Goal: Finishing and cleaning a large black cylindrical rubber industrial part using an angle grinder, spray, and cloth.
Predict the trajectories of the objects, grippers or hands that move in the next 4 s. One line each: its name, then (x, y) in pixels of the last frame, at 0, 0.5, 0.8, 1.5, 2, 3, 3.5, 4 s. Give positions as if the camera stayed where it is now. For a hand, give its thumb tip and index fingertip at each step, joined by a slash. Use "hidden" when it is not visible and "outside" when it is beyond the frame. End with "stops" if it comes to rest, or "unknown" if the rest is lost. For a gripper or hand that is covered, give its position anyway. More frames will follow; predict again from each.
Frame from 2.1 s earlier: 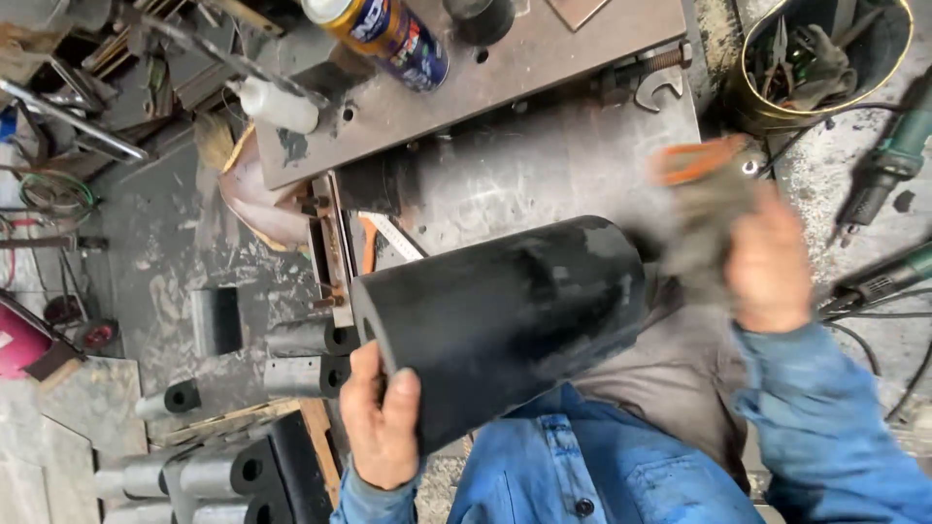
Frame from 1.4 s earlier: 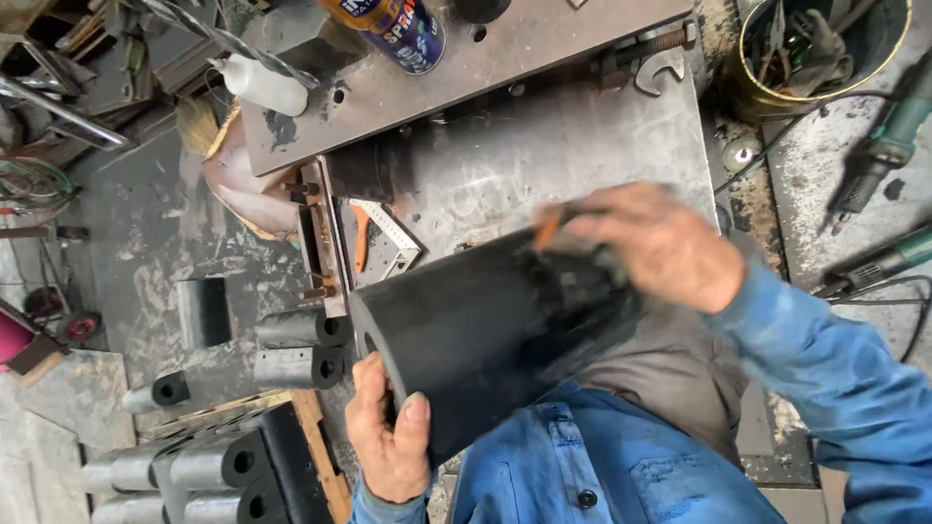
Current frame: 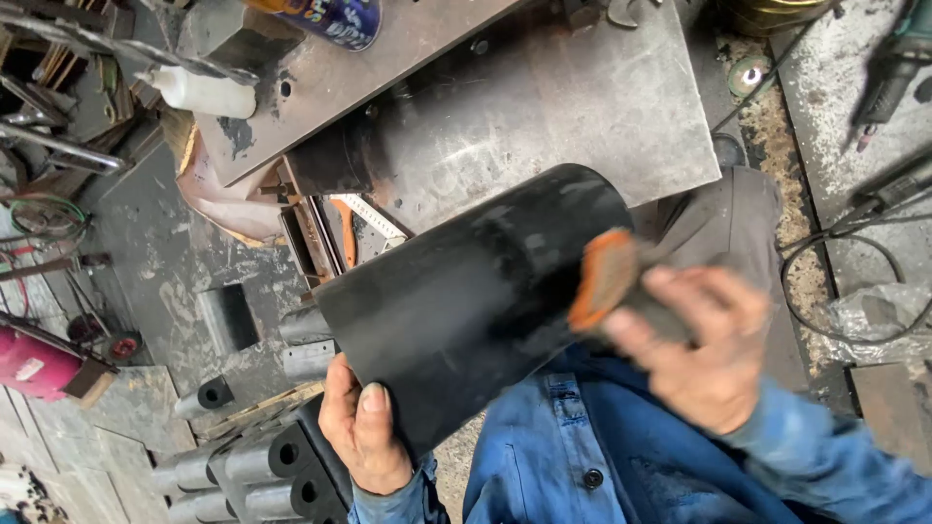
grey work glove with orange cuff: (641, 298) (607, 290) (602, 280) (627, 251) (578, 276) (636, 270) (680, 250) (565, 281)
left hand: (376, 388)/(373, 337) (355, 366)/(353, 321) (346, 354)/(357, 310) (347, 354)/(355, 309) (344, 351)/(351, 311) (353, 347)/(363, 303) (357, 357)/(361, 312) (380, 366)/(386, 316)
right hand: (646, 320)/(610, 302) (630, 305)/(597, 294) (630, 291)/(597, 276) (635, 272)/(602, 251) (607, 296)/(569, 280) (640, 319)/(591, 301) (676, 290)/(632, 262) (599, 300)/(542, 280)

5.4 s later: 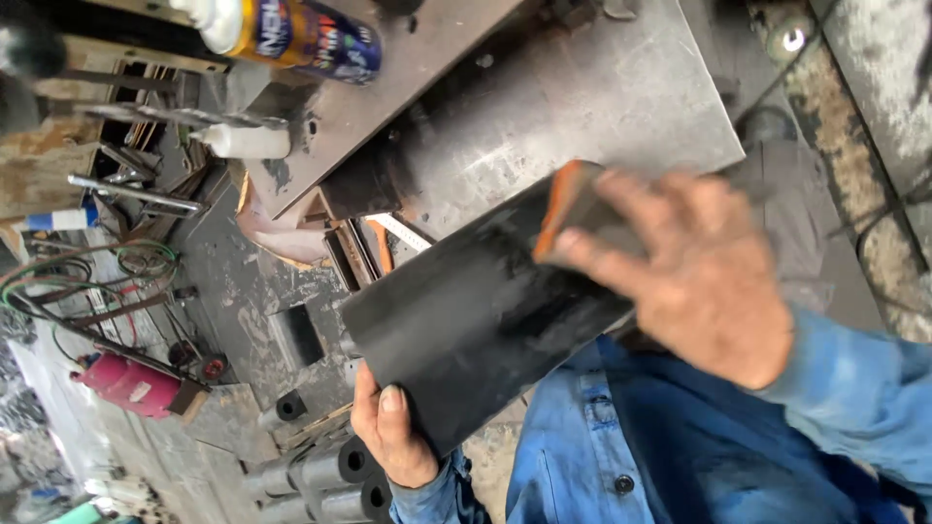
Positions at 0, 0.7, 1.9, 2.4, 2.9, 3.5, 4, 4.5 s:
large black cylindrical rubber part: (488, 306) (485, 301) (489, 299) (483, 293) (487, 311) (479, 317) (498, 342) (527, 371)
grey work glove with orange cuff: (600, 230) (637, 233) (658, 223) (651, 209) (636, 153) (598, 169) stops
left hand: (391, 387)/(387, 339) (383, 381)/(389, 330) (364, 375)/(372, 334) (371, 377)/(365, 338) (377, 384)/(376, 342) (372, 417)/(370, 367) (419, 462)/(414, 422) (536, 489)/(498, 457)
right hand: (645, 239)/(573, 237) (672, 245)/(620, 221) (665, 284)/(611, 259) (655, 273)/(609, 245) (651, 156)/(623, 128) (652, 240)/(653, 223) (608, 281)/(605, 229) (622, 286)/(607, 257)

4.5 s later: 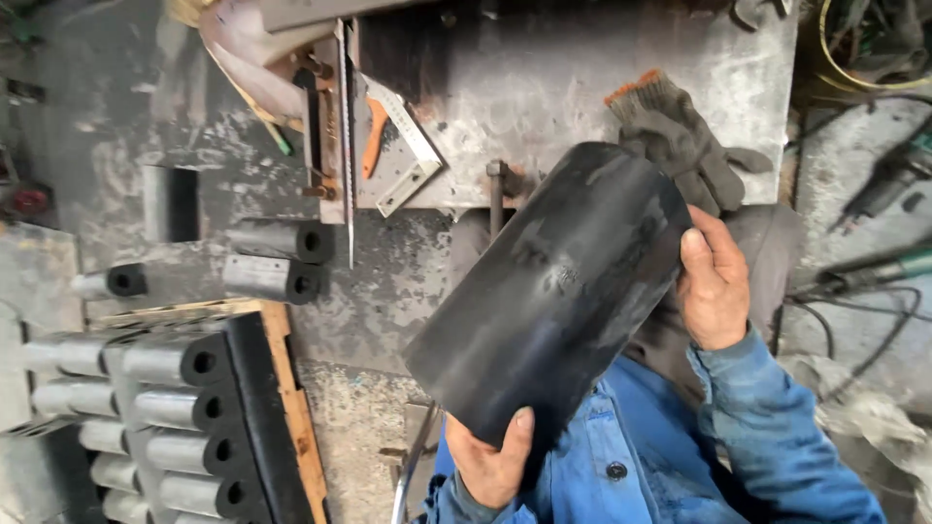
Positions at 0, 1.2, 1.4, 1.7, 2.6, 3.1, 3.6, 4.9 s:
large black cylindrical rubber part: (550, 291) (553, 285) (553, 287) (551, 297) (534, 288) (536, 280) (533, 278) (547, 276)
grey work glove with orange cuff: (679, 141) (679, 141) (679, 141) (665, 129) (669, 270) (641, 279) (675, 250) (691, 287)
left hand: (519, 412)/(480, 372) (538, 403)/(513, 367) (537, 408)/(507, 369) (543, 416)/(511, 376) (525, 408)/(490, 357) (524, 402)/(495, 359) (519, 397)/(485, 356) (509, 367)/(487, 340)
right hand: (687, 235)/(675, 206) (695, 227)/(676, 206) (708, 226)/(687, 207) (688, 118)/(691, 101) (663, 296)/(611, 250) (666, 325)/(591, 273) (641, 299)/(618, 220) (769, 263)/(752, 215)

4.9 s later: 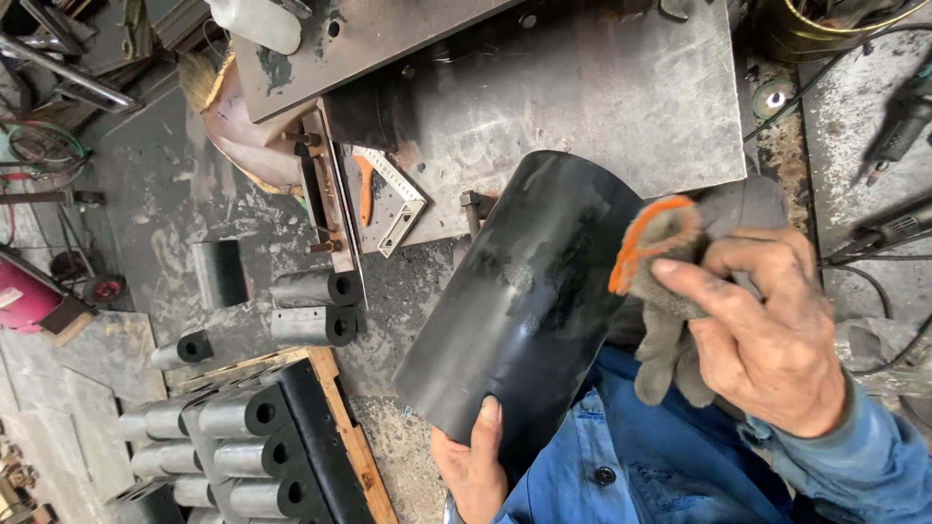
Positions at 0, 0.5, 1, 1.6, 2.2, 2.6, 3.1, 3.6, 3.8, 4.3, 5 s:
large black cylindrical rubber part: (520, 309) (517, 312) (523, 317) (520, 316) (547, 337) (497, 302) (503, 287) (501, 285) (501, 282) (507, 288) (505, 289)
grey work glove with orange cuff: (667, 298) (641, 272) (641, 212) (644, 159) (619, 171) (604, 178) stops
blue and orange spray can: hidden outside outside outside outside (596, 102) (664, 159) (662, 161) (661, 164) (657, 159) (661, 154)
left hand: (491, 406)/(471, 379) (482, 407)/(461, 378) (485, 417)/(469, 389) (475, 412)/(457, 385) (469, 402)/(447, 376) (441, 379)/(440, 365) (449, 356)/(448, 347) (448, 357)/(444, 350) (447, 356)/(440, 350) (451, 361)/(443, 356) (448, 360)/(444, 358)
right hand: (714, 288)/(685, 246) (688, 247)/(653, 220) (651, 200)/(602, 184) (655, 142)/(610, 125) (371, 10)/outside (578, 148)/(548, 49) (665, 184)/(629, 127) (667, 184)/(631, 131) (668, 183)/(633, 132) (662, 180)/(624, 130) (669, 176)/(632, 126)

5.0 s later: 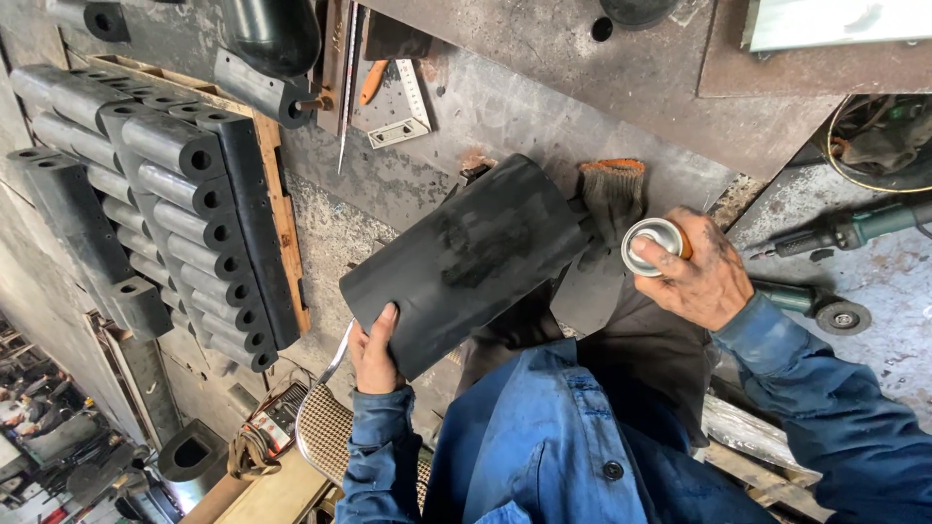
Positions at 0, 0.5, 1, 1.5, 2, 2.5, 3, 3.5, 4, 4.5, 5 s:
blue and orange spray can: (657, 247) (656, 251) (645, 254) (617, 263) (609, 256) (607, 255) (581, 292) (578, 285) (583, 281) (583, 277) (600, 253)
left hand: (386, 313)/(387, 292) (388, 312)/(388, 291) (388, 312)/(391, 294) (395, 315)/(395, 295) (411, 325)/(406, 301) (417, 332)/(409, 307) (423, 329)/(413, 304) (425, 329)/(413, 304) (423, 325)/(411, 300) (427, 313)/(415, 290) (428, 319)/(416, 293)
right hand: (642, 276)/(639, 249) (642, 275)/(636, 249) (631, 279)/(624, 251) (609, 292)/(589, 263) (598, 287)/(569, 259) (596, 289)/(561, 258) (571, 316)/(536, 295) (578, 317)/(531, 290) (583, 317)/(540, 289) (577, 308)/(544, 276) (589, 285)/(559, 249)

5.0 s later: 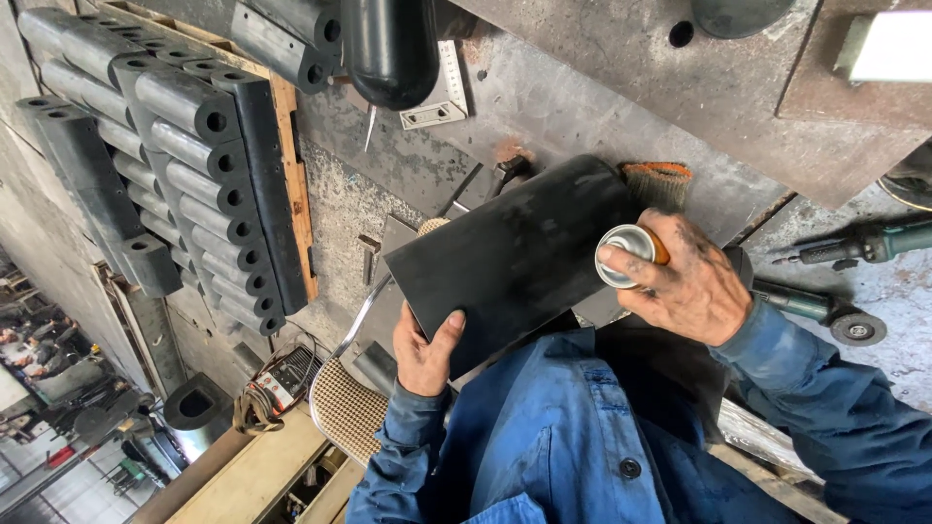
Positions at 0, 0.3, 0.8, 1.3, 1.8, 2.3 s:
blue and orange spray can: (633, 255) (637, 252) (637, 255) (641, 257) (642, 254) (756, 278)
left hand: (456, 317)/(442, 287) (466, 334)/(449, 299) (477, 349)/(452, 310) (503, 365)/(457, 317) (493, 360)/(464, 311) (480, 332)/(452, 289)
right hand: (625, 292)/(604, 257) (630, 289)/(608, 251) (633, 289)/(606, 253) (641, 295)/(605, 256) (637, 293)/(608, 251) (684, 291)/(769, 250)

